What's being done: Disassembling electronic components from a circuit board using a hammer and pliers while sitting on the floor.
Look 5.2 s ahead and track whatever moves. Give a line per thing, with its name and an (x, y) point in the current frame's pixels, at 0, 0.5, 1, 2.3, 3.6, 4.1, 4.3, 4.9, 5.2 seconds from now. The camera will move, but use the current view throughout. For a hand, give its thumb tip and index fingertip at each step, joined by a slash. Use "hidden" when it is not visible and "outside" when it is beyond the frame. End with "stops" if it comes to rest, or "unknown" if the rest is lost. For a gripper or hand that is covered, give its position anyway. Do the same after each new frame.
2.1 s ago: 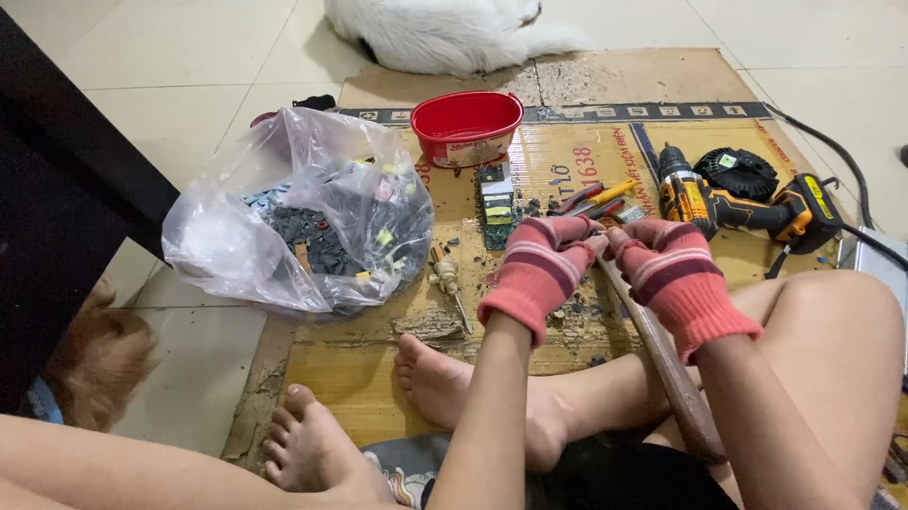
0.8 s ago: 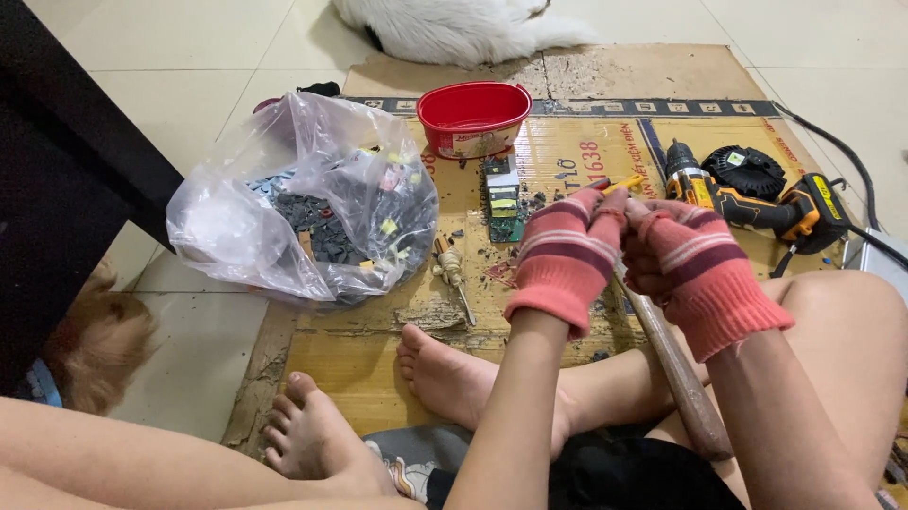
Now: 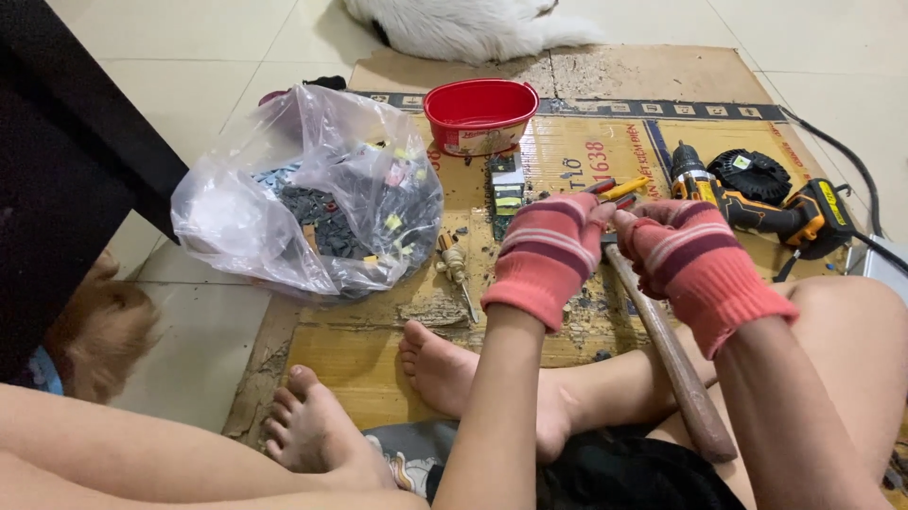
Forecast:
small copper-wound coil component: (613, 217) (626, 220) (613, 208) (615, 193) (596, 196) (674, 218) (631, 197) (559, 202) (580, 204)
thin copper wire bundle: hidden hidden hidden hidden (657, 205) (703, 183) (676, 231) (642, 219) hidden
left hand: (610, 206)/(602, 214) (618, 211)/(623, 222) (601, 196)/(603, 197) (631, 225)/(630, 207) (633, 199)/(635, 188) (673, 232)/(680, 226) (635, 195)/(637, 190) (596, 200)/(599, 193) (611, 222)/(616, 208)
right hand: (613, 215)/(617, 238) (629, 214)/(635, 242) (620, 203)/(623, 236) (628, 207)/(629, 196) (666, 231)/(657, 222) (695, 195)/(693, 193) (651, 217)/(657, 223) (645, 235)/(636, 238) (676, 192)/(678, 210)

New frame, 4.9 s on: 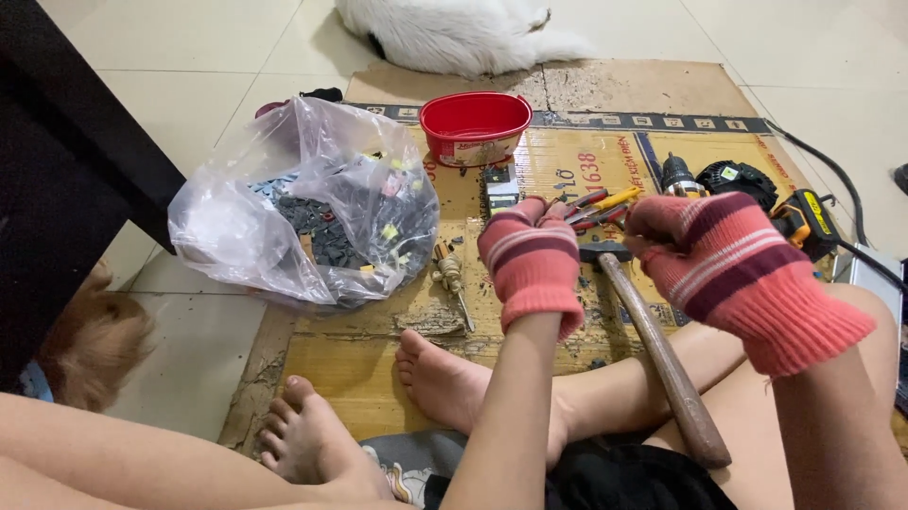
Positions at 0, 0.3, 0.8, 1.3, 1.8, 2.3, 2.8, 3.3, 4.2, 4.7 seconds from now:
small copper-wound coil component: (553, 210) (574, 212) (611, 215) (654, 219) (652, 222) (650, 224) (609, 208) (608, 215) (616, 226) (620, 232)
thin copper wire bundle: (634, 227) hidden hidden hidden hidden (689, 211) hidden hidden hidden hidden
left hand: (589, 208)/(592, 201) (605, 229)/(609, 216) (651, 240)/(659, 243) (643, 217)/(635, 212) (661, 256)/(688, 247) (650, 206)/(655, 215) (604, 204)/(595, 202) (609, 229)/(611, 222) (637, 254)/(639, 262) (607, 223)/(613, 212)
right hand: (638, 242)/(628, 245) (667, 201)/(669, 218) (658, 200)/(652, 247) (678, 188)/(674, 245) (711, 155)/(703, 214) (692, 173)/(679, 230) (679, 189)/(682, 248) (616, 213)/(611, 222) (637, 239)/(641, 260) (625, 233)/(637, 265)

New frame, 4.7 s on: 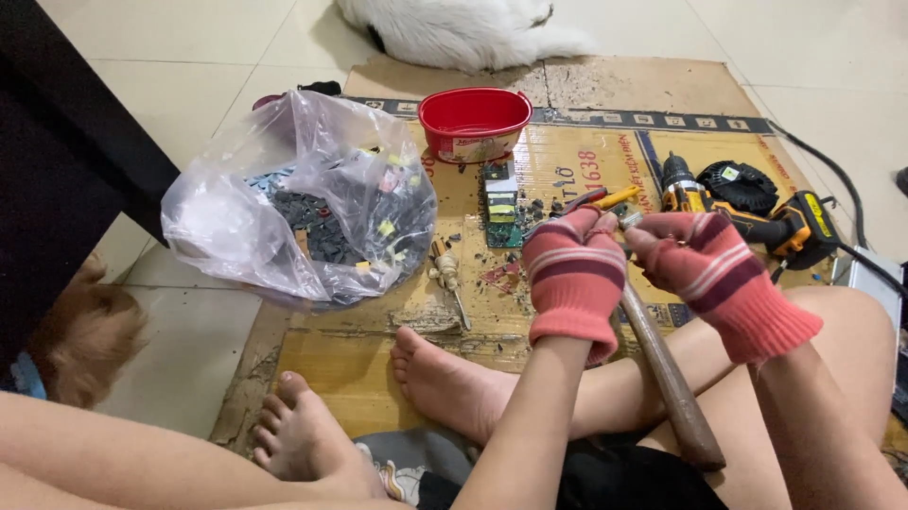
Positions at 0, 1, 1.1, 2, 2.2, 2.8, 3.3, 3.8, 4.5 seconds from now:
small copper-wound coil component: (621, 234) (632, 251) (618, 250) hidden hidden hidden hidden (614, 223) (615, 246)
thin copper wire bundle: hidden (669, 240) (670, 240) (694, 198) hidden hidden hidden hidden (656, 264)
left hand: (608, 224)/(615, 213) (645, 267)/(650, 258) (619, 250)/(614, 251) (648, 200)/(658, 252) (665, 207)/(661, 240) (591, 197)/(607, 218) (593, 201)/(603, 215) (606, 216)/(616, 232) (612, 237)/(613, 247)
right hand: (626, 235)/(638, 267) (628, 234)/(624, 231) (626, 243)/(634, 240) (665, 183)/(679, 205) (658, 188)/(662, 193) (591, 204)/(588, 201) (587, 214)/(589, 232) (628, 223)/(639, 262) (625, 246)/(634, 256)

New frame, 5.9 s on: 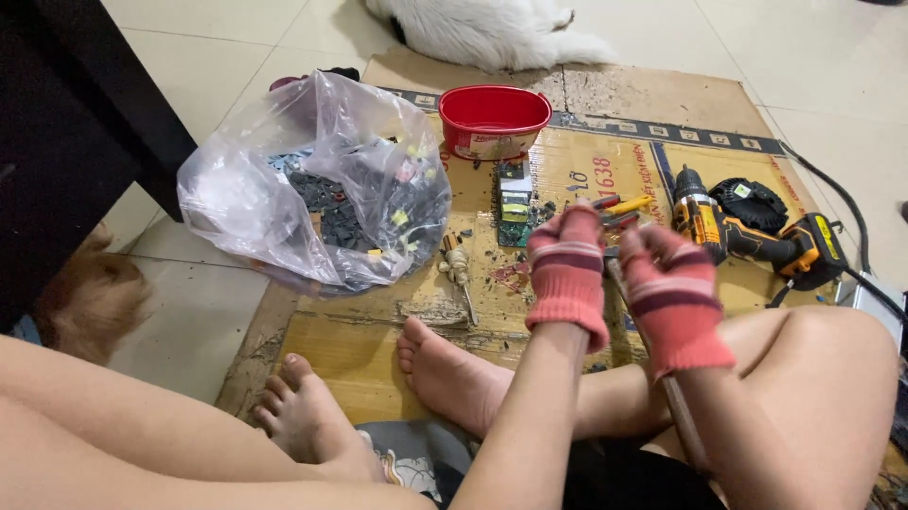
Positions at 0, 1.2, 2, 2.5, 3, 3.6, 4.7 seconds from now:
small copper-wound coil component: hidden hidden (650, 249) (624, 254) (629, 272) (620, 221) (643, 231)
thin copper wire bundle: hidden hidden hidden (652, 238) (667, 243) (685, 250) (684, 254)
left hand: (596, 208)/(593, 215) (561, 220)/(566, 246) (646, 253)/(639, 270) (644, 252)/(639, 270) (633, 253)/(627, 273) (623, 205)/(626, 206) (645, 225)/(658, 235)
right hand: (627, 232)/(615, 246) (630, 241)/(622, 247) (664, 222)/(662, 222) (613, 233)/(618, 220) (632, 279)/(634, 307) (643, 222)/(663, 254) (646, 241)/(647, 251)

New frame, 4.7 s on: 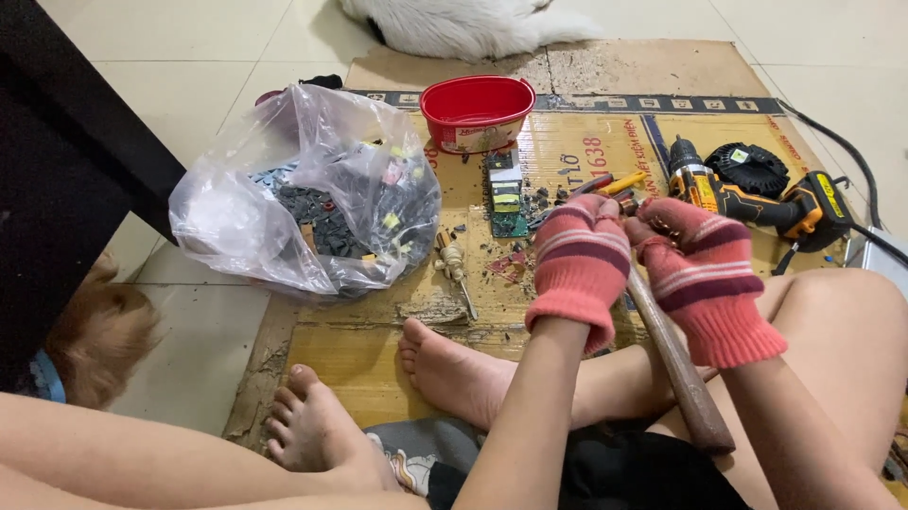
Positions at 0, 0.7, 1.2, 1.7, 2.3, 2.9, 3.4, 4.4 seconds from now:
small copper-wound coil component: (624, 214) (643, 211) (638, 217) (646, 222) (639, 243) (637, 241) (613, 250) (687, 258)
thin copper wire bundle: (667, 234) (699, 236) (695, 232) (708, 242) (701, 251) hidden hidden (732, 284)
left hand: (625, 208)/(639, 216) (636, 204)/(649, 218) (653, 196)/(638, 205) (656, 211)/(650, 235) (671, 257)/(632, 260) (644, 233)/(632, 239) (620, 237)/(623, 248) (695, 248)/(694, 281)
right hand: (628, 223)/(630, 233) (663, 224)/(674, 241) (657, 225)/(670, 252) (673, 241)/(677, 255) (655, 245)/(640, 231) (652, 198)/(627, 220) (610, 258)/(591, 243) (696, 264)/(722, 293)

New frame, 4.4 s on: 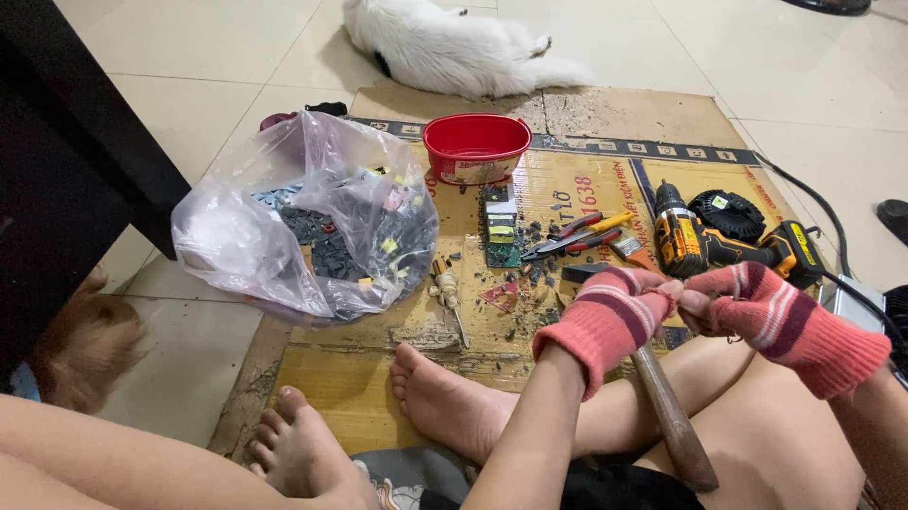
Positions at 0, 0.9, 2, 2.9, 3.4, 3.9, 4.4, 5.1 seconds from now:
small copper-wound coil component: (672, 293) (635, 282) (626, 262) (620, 264) (624, 269) (617, 284) (624, 278) (627, 278)
thin copper wire bundle: (714, 320) (663, 294) (668, 296) (673, 305) (660, 293) (667, 293) (663, 281) (661, 298)
left hand: (680, 285)/(679, 315) (651, 267)/(641, 283) (638, 238)/(641, 269) (637, 259)/(636, 261) (651, 245)/(633, 257) (632, 244)/(604, 252) (637, 251)/(617, 269) (633, 267)/(623, 290)
right hand: (680, 299)/(705, 328) (637, 297)/(621, 295) (653, 284)/(648, 304) (665, 264)/(674, 294) (646, 282)/(635, 297) (625, 276)/(635, 310) (627, 266)/(635, 272) (629, 291)/(634, 272)

